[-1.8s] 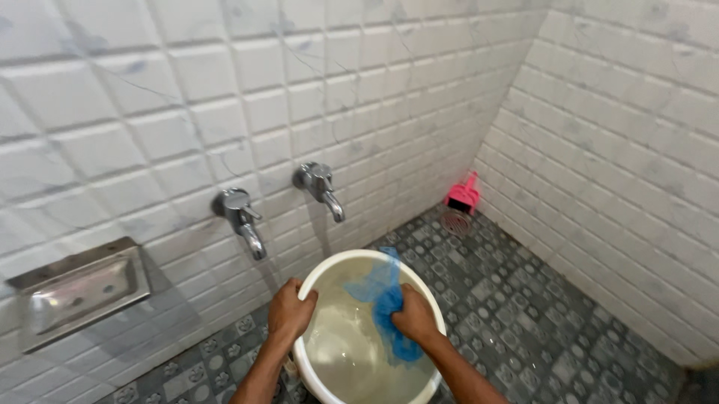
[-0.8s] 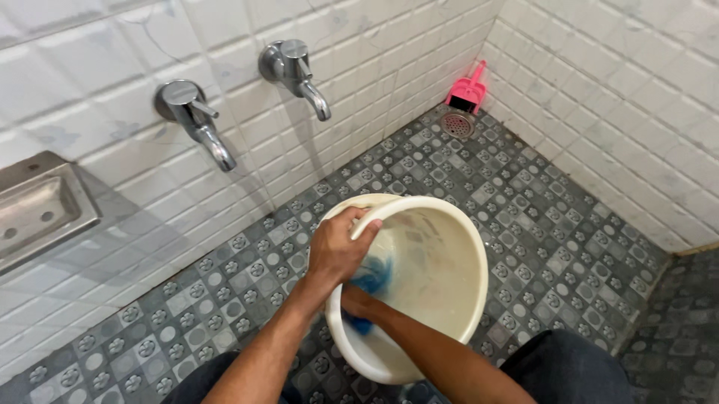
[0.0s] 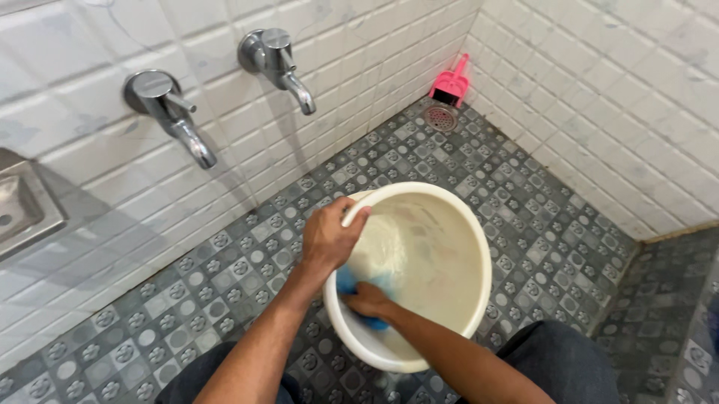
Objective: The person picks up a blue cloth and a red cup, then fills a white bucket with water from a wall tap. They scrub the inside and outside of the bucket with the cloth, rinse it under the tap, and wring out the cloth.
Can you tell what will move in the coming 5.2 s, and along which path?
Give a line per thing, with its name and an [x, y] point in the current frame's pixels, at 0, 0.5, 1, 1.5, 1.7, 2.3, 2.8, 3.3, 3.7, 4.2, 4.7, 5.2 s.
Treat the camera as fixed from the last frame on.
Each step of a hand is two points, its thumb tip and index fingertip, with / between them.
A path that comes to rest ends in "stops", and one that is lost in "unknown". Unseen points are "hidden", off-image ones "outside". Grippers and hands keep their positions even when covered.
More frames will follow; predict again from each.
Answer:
white floral plastic bucket: [407, 276] [394, 262] [405, 265] [377, 250] [368, 246] [389, 212] [388, 204] [373, 210] [366, 214] [390, 213] [370, 222] [388, 252]
blue mesh cloth: [362, 294] [401, 278] [412, 258] [393, 276] [418, 242] [387, 240] [465, 201] [457, 216] [450, 221] [406, 214] [470, 198] [413, 214]
left hand: [369, 208]/[359, 208] [347, 200]/[336, 204] [361, 204]/[350, 204] [316, 206]/[305, 206] [307, 205]/[295, 196] [286, 193]/[281, 186] [295, 195]/[291, 190] [294, 194]/[291, 188] [291, 194]/[289, 186] [331, 220]/[334, 188] [358, 269]/[364, 236] [357, 232]/[345, 238]
right hand: [340, 297]/[351, 299] [398, 311]/[389, 283] [425, 275]/[417, 251] [394, 267]/[386, 259] [406, 243]/[409, 240] [399, 268]/[400, 247] [449, 214]/[447, 213] [442, 224]/[443, 221] [436, 226]/[436, 222] [419, 237]/[409, 226] [448, 205]/[451, 195] [403, 219]/[404, 195]

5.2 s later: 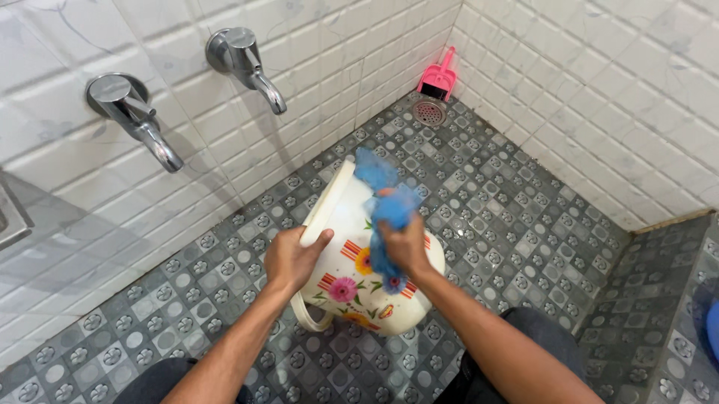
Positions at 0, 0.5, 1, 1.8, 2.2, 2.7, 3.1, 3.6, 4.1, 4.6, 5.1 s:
white floral plastic bucket: [365, 252] [337, 245] [345, 244] [324, 238] [337, 230] [329, 235] [336, 241] [328, 232] [337, 234] [316, 259] [332, 250]
blue mesh cloth: [389, 213] [390, 221] [331, 252] [384, 270] [326, 207] [400, 214] [332, 247] [361, 209] [390, 205] [384, 250] [335, 242]
left hand: [332, 234]/[322, 240] [321, 233]/[310, 243] [303, 223]/[301, 247] [301, 219]/[296, 247] [302, 219]/[300, 237] [307, 227]/[305, 243] [302, 224]/[299, 220] [332, 247]/[310, 240] [305, 273]/[302, 250] [305, 227]/[294, 224] [302, 227]/[294, 225]
right hand: [378, 219]/[380, 194] [391, 215]/[407, 195] [331, 259]/[334, 238] [386, 253]/[396, 237] [325, 202]/[337, 189] [398, 207]/[415, 206] [333, 235]/[348, 206] [359, 185]/[369, 176] [392, 199]/[393, 183] [366, 240]/[368, 234] [323, 224]/[339, 206]

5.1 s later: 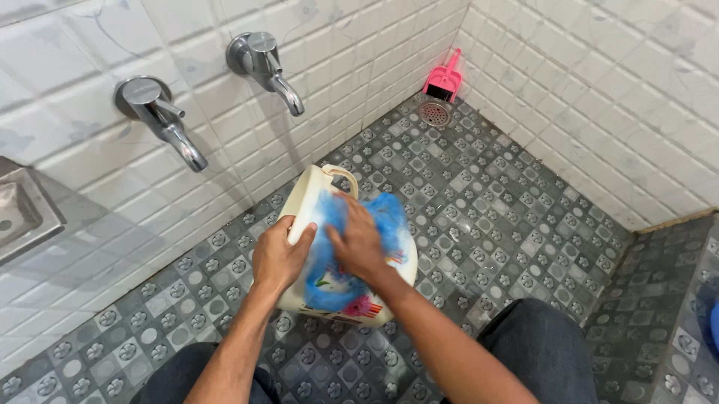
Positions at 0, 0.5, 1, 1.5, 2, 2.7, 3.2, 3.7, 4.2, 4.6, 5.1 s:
white floral plastic bucket: [343, 249] [342, 246] [340, 245] [343, 235] [308, 235] [327, 243] [329, 246] [338, 245] stops
blue mesh cloth: [343, 241] [353, 234] [417, 262] [407, 234] [340, 237] [365, 239] [357, 228] [323, 245] [318, 234] [322, 224] [340, 219]
left hand: [313, 227]/[304, 225] [312, 224]/[303, 223] [306, 223]/[297, 223] [265, 221]/[283, 233] [247, 289]/[252, 290] [285, 281]/[283, 291] [324, 230]/[303, 208] [303, 244]/[273, 218] [303, 243]/[281, 217] [307, 242]/[286, 218] [311, 243]/[290, 218]
right hand: [332, 224]/[347, 206] [317, 244]/[326, 212] [423, 231]/[410, 228] [423, 224]/[419, 197] [343, 228]/[332, 216] [377, 240]/[357, 235] [360, 221]/[366, 186] [328, 255]/[315, 227] [316, 250]/[309, 211] [310, 237]/[308, 217] [335, 249]/[315, 223]

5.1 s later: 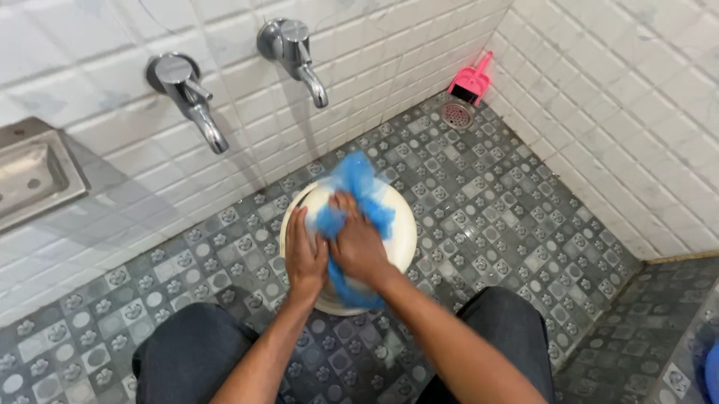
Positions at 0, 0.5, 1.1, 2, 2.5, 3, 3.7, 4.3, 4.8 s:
blue mesh cloth: [353, 213] [384, 215] [400, 218] [391, 236] [393, 224] [394, 272] [338, 257] [337, 217] [300, 208]
left hand: [321, 232]/[304, 205] [324, 233]/[304, 209] [325, 229]/[309, 206] [325, 234]/[307, 211] [327, 236]/[307, 213] [319, 234]/[300, 213] [313, 246]/[302, 229] [346, 240]/[342, 206] [313, 220]/[299, 198]
right hand: [343, 242]/[327, 214] [373, 194]/[391, 182] [396, 188]/[402, 197] [387, 214]/[389, 188] [382, 210]/[388, 176] [403, 240]/[405, 230] [365, 247]/[347, 233] [383, 230]/[402, 205] [378, 236]/[396, 208]

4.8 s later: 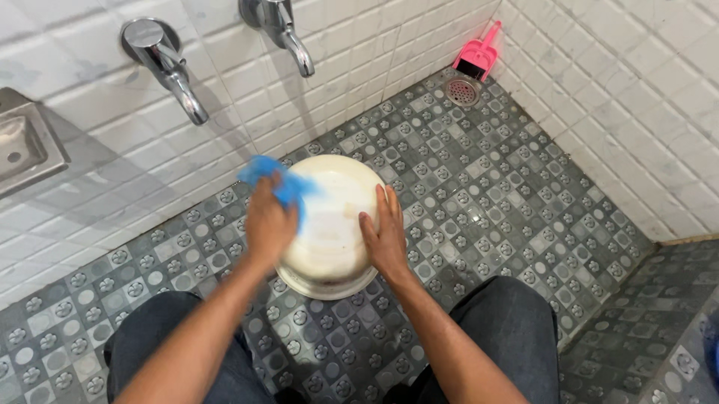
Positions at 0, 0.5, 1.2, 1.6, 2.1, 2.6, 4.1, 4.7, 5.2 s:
white floral plastic bucket: [330, 224] [327, 225] [317, 224] [316, 227] [318, 230] stops
blue mesh cloth: [281, 186] [286, 170] [343, 220] [335, 187] [336, 223] [359, 205] [340, 216] [289, 199] [279, 192]
left hand: [294, 199]/[279, 176] [292, 194]/[278, 164] [322, 269]/[330, 229] [345, 220]/[341, 196] [325, 219]/[332, 216] [303, 212]/[287, 185] [288, 202]/[275, 180] [274, 206]/[247, 180] [276, 209]/[247, 173]
right hand: [362, 215]/[381, 185] [359, 217]/[378, 189] [355, 219]/[374, 188] [358, 223]/[368, 190] [365, 223]/[369, 195] [360, 212]/[362, 188] [334, 220]/[351, 190] [299, 184]/[296, 170] [278, 192]/[282, 187]

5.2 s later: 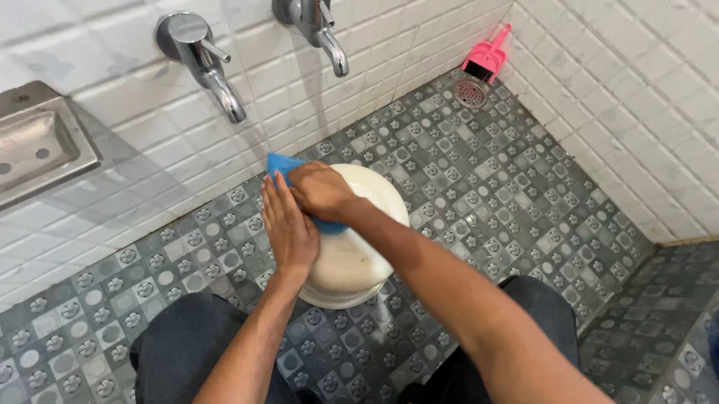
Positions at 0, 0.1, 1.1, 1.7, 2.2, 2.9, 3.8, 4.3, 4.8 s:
white floral plastic bucket: [344, 233] [342, 236] [347, 233] [347, 231] [320, 246] [351, 222] [376, 219] [357, 214] [373, 231]
blue mesh cloth: [301, 191] [332, 181] [352, 229] [394, 273] [375, 288] [439, 226] [419, 223] [412, 186] [363, 206]
left hand: [303, 209]/[276, 172] [301, 208]/[275, 173] [310, 210]/[285, 175] [319, 205]/[285, 186] [288, 216]/[263, 206] [257, 205]/[267, 210] [365, 241]/[352, 214] [338, 202]/[327, 212] [336, 193]/[344, 205]
right hand: [300, 192]/[304, 186] [325, 178]/[329, 177] [350, 260]/[342, 237] [415, 244]/[406, 235] [383, 251]/[375, 251] [437, 192]/[445, 190] [399, 225]/[405, 200] [406, 190]/[423, 177] [364, 222]/[370, 212]

